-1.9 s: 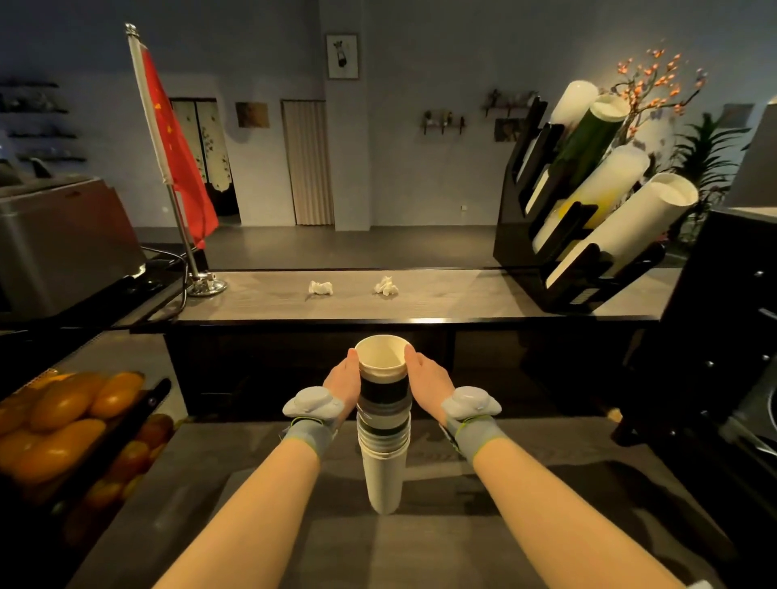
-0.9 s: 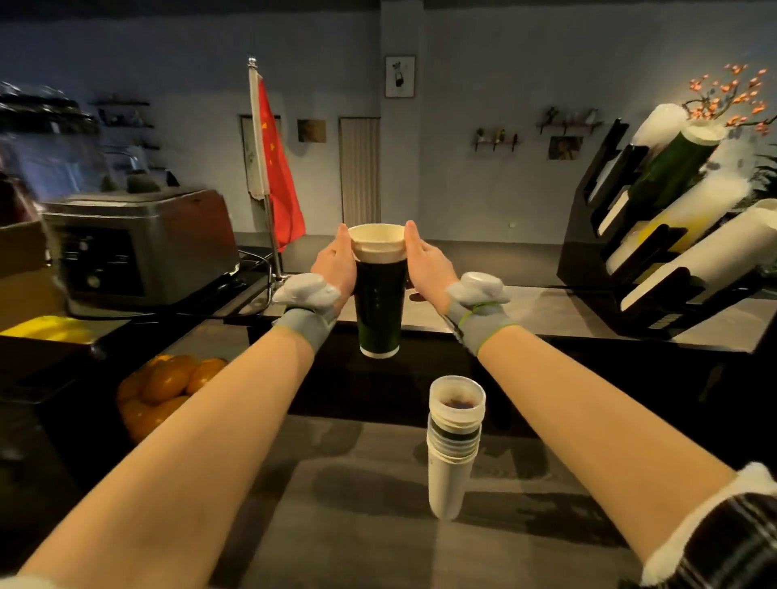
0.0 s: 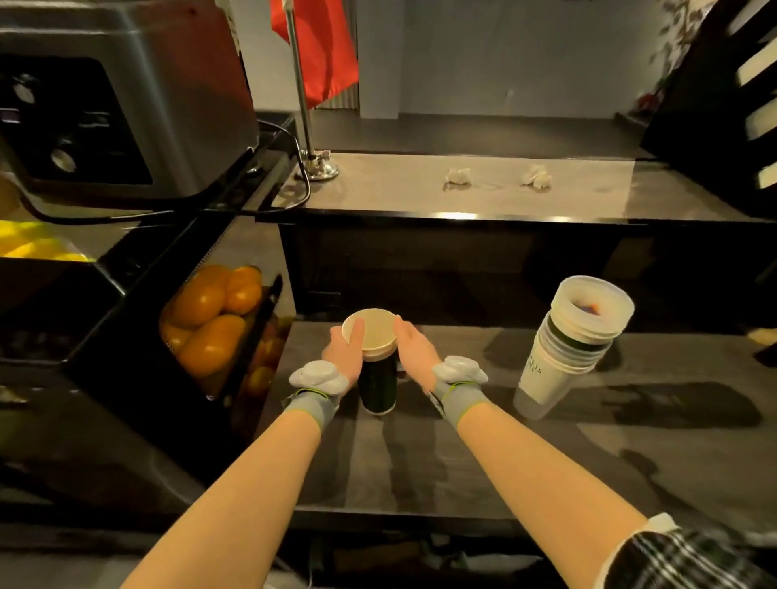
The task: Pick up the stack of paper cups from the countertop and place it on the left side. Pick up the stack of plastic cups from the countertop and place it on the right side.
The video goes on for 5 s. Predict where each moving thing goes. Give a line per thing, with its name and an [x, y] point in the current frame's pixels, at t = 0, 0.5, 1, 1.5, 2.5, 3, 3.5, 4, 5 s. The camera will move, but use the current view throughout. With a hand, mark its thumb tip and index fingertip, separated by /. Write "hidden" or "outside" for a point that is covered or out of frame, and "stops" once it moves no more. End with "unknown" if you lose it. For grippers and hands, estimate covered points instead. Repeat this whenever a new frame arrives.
clear plastic cups with red and blue print: [589, 312] [589, 312] [589, 312] [589, 312] [589, 312] [593, 308] [601, 306] [637, 268] [770, 273]
left hand: [357, 319]/[345, 329] [368, 336]/[355, 338] [367, 339]/[354, 341] [354, 286]/[343, 291] [572, 249]/[540, 266] [554, 292]/[537, 303] [561, 287]/[540, 292] [582, 221]/[549, 233] [734, 203]/[679, 228]
right hand: [395, 316]/[390, 322] [387, 330]/[395, 336] [386, 333]/[392, 342] [425, 275]/[430, 289] [661, 239]/[637, 258] [620, 283]/[595, 302] [624, 281]/[598, 298] [670, 205]/[630, 242] outside/[751, 236]

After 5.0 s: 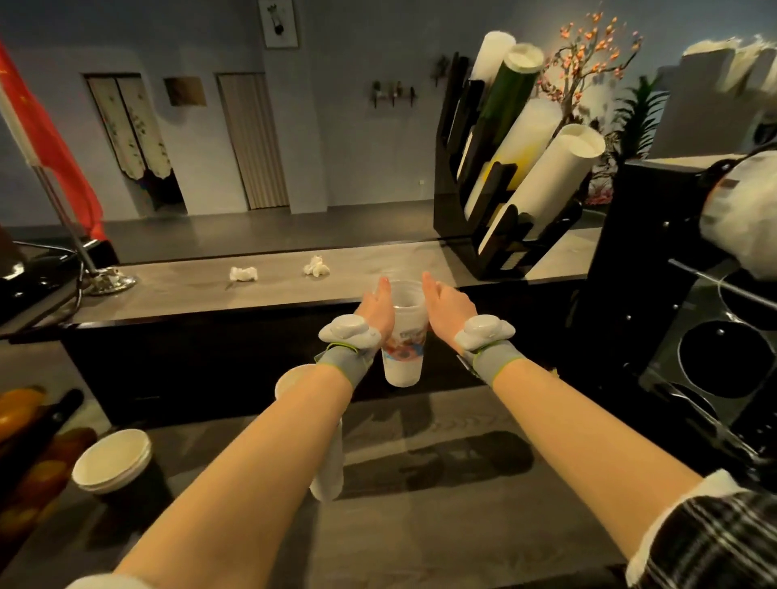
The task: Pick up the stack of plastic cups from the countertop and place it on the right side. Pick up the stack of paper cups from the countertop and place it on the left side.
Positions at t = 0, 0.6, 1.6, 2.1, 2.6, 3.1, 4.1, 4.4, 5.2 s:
clear plastic cups with red and blue print: [404, 334] [424, 414] [415, 434] stops
left hand: [386, 279]/[382, 299] [413, 377]/[398, 390] [398, 364]/[390, 377] [312, 277]/[318, 298] [261, 346]/[269, 368] [271, 369]/[284, 388] [272, 377]/[292, 397] [271, 368]/[290, 389] [270, 369]/[291, 394]
right hand: [427, 275]/[425, 301] [433, 372]/[438, 392] [425, 355]/[434, 370] [357, 298]/[367, 319] [300, 338]/[314, 357] [325, 354]/[326, 371] [331, 359]/[325, 377] [333, 347]/[328, 365] [332, 347]/[328, 366]

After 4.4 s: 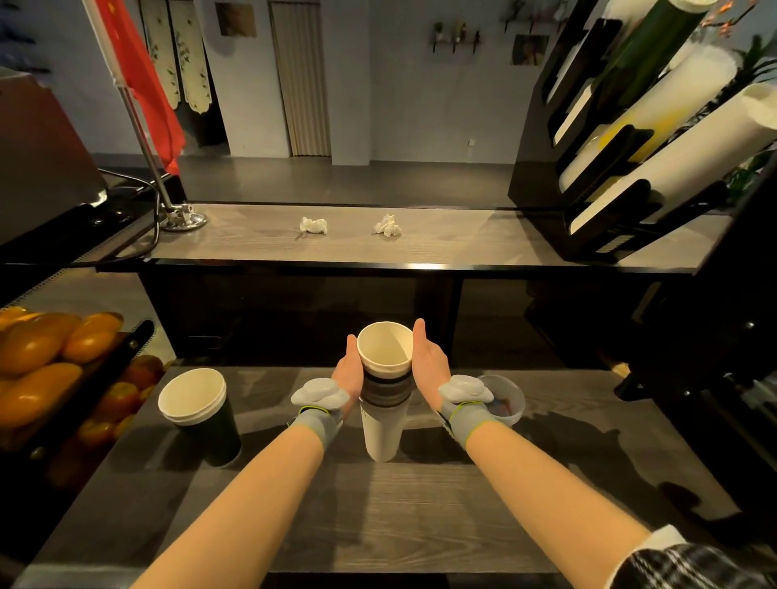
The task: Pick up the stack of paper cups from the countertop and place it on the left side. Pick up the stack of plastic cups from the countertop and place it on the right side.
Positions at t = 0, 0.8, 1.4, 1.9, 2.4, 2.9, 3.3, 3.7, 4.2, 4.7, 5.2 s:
dark green paper cup stack: [386, 358] [388, 362] [390, 311] [257, 302] [142, 337] [181, 382] [191, 389] stops
frosted plastic cups with yellow print: [385, 396] [385, 396] [385, 396] [385, 396] [385, 396] [385, 396] [385, 396] [385, 396] [385, 396] [385, 396] [391, 381]
left hand: [351, 333]/[362, 355] [353, 335]/[363, 360] [335, 255]/[343, 276] [180, 223]/[227, 260] [73, 263]/[130, 294] [153, 352]/[171, 369] [169, 366]/[186, 375] [179, 303]/[197, 319] [312, 274]/[325, 291] [364, 333]/[371, 346] [361, 359]/[364, 364]
right hand: [420, 321]/[406, 337] [419, 321]/[407, 338] [424, 228]/[411, 258] [281, 212]/[288, 241] [175, 260]/[187, 284] [205, 341]/[219, 349] [210, 356]/[217, 369] [237, 307]/[242, 320] [392, 284]/[384, 302] [430, 334]/[420, 354] [416, 353]/[404, 368]

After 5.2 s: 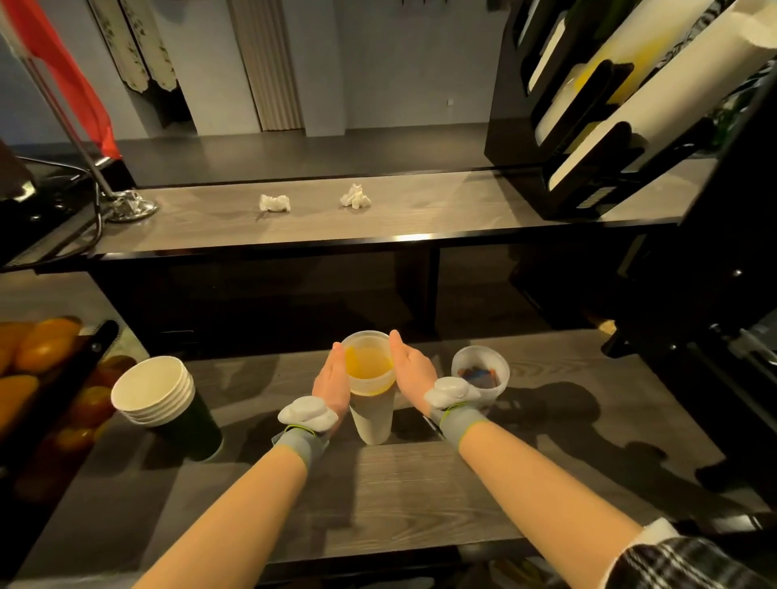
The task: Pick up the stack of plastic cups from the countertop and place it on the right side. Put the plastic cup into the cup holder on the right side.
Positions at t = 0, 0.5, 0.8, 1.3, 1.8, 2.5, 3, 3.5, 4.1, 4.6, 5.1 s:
frosted plastic cups with yellow print: [368, 363] [372, 358] [375, 344] [339, 295] [259, 344] [264, 387] [269, 388] [265, 390] [263, 391] [258, 385] [228, 270]
left hand: [335, 342]/[342, 346] [335, 330]/[348, 342] [337, 297]/[339, 304] [269, 199]/[314, 235] [218, 275]/[223, 287] [230, 339]/[239, 352] [242, 342]/[249, 354] [245, 348]/[255, 357] [282, 377]/[254, 335] [278, 375]/[251, 322] [207, 237]/[184, 206]
right hand: [393, 331]/[384, 347] [401, 318]/[384, 344] [407, 282]/[396, 323] [371, 186]/[360, 230] [287, 260]/[285, 293] [285, 328]/[288, 346] [289, 332]/[291, 353] [289, 340]/[287, 361] [297, 321]/[295, 342] [303, 307]/[302, 330] [289, 227]/[276, 250]

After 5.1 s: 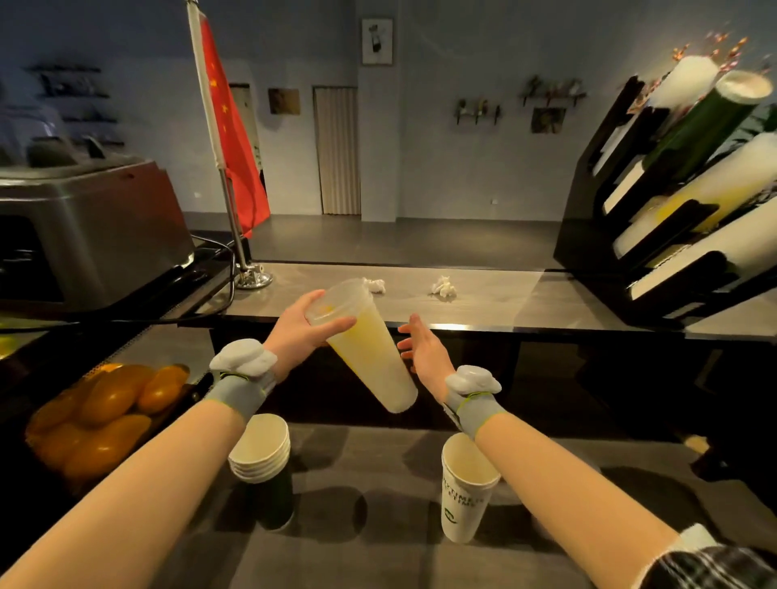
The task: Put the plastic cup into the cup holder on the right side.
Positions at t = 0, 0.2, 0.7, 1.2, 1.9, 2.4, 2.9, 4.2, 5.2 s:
frosted plastic cups with yellow print: [367, 345] [365, 317] [372, 286] [388, 284] [434, 289] [469, 282] [559, 216] [660, 174] [652, 188]
left hand: [352, 315]/[329, 287] [340, 284]/[324, 271] [324, 260]/[329, 265] [293, 237]/[333, 303] [392, 269]/[435, 322] [467, 253]/[501, 293] [668, 166]/[650, 206] [753, 117]/[740, 147] [740, 143]/[711, 171]
right hand: [411, 313]/[392, 330] [406, 304]/[394, 312] [432, 285]/[426, 296] [449, 245]/[467, 244] [492, 199]/[466, 214] [533, 192]/[508, 195] outside/[715, 104] outside outside

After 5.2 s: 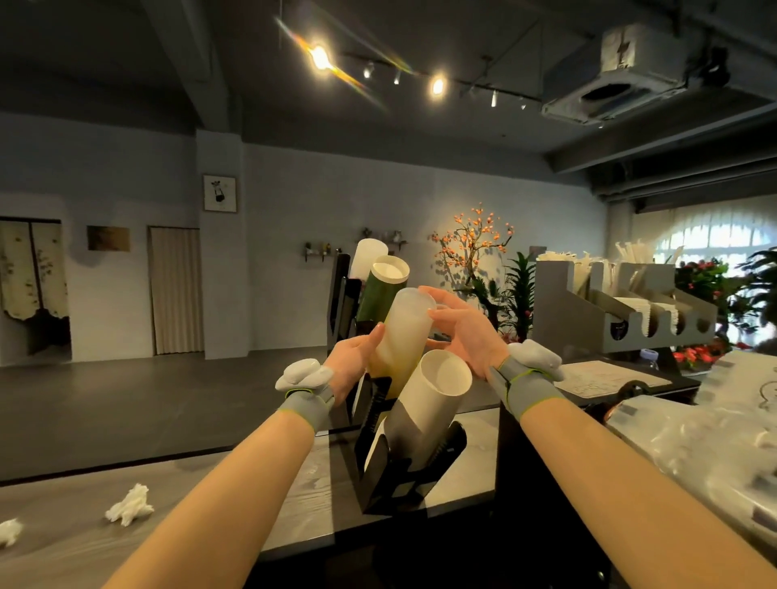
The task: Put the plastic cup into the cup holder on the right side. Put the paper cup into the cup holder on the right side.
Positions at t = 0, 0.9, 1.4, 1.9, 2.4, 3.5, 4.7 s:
white paper cups with green lettering: outside outside outside outside outside [53, 508] [111, 464]
left hand: [385, 320]/[387, 339] [210, 370]/[227, 402] outside outside outside [86, 408]/[103, 379] [59, 314]/[71, 329]
right hand: [428, 309]/[414, 288] [284, 330]/[259, 315] outside outside outside [189, 329]/[157, 382] [192, 485]/[165, 505]

